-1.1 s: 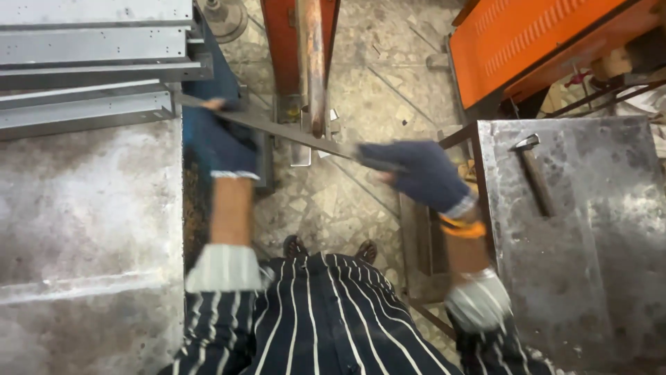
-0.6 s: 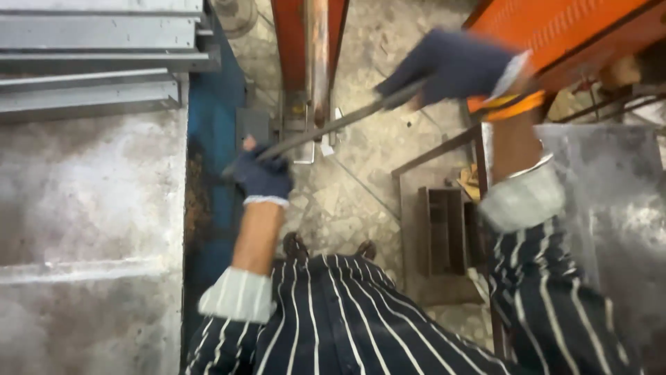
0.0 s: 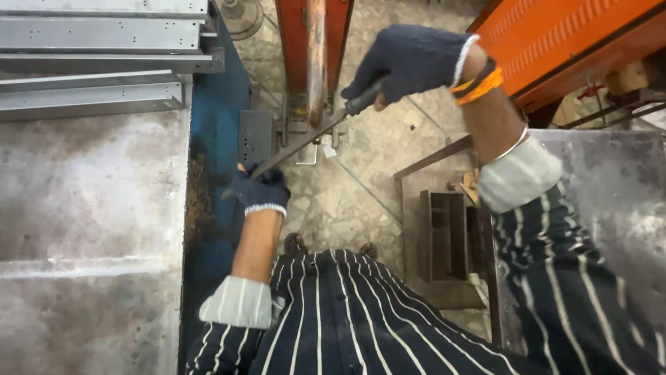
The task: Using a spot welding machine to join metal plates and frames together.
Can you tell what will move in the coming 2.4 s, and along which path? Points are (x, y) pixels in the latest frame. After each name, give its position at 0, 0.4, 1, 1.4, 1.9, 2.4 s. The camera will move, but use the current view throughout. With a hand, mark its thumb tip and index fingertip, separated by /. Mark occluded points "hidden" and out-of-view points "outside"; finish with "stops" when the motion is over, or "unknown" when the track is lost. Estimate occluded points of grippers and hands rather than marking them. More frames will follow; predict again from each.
long flat metal file: (307, 139) (305, 137) (316, 144) (308, 135) (321, 102) (323, 122)
left hand: (241, 164)/(255, 166) (241, 166)/(256, 163) (268, 108)/(274, 124) (273, 50)/(280, 69) (286, 21)/(297, 44) (260, 160)/(280, 165)
right hand: (380, 102)/(357, 84) (376, 98)/(353, 82) (405, 190)/(395, 157) (351, 218)/(355, 192) (354, 187)/(357, 167) (388, 70)/(366, 51)

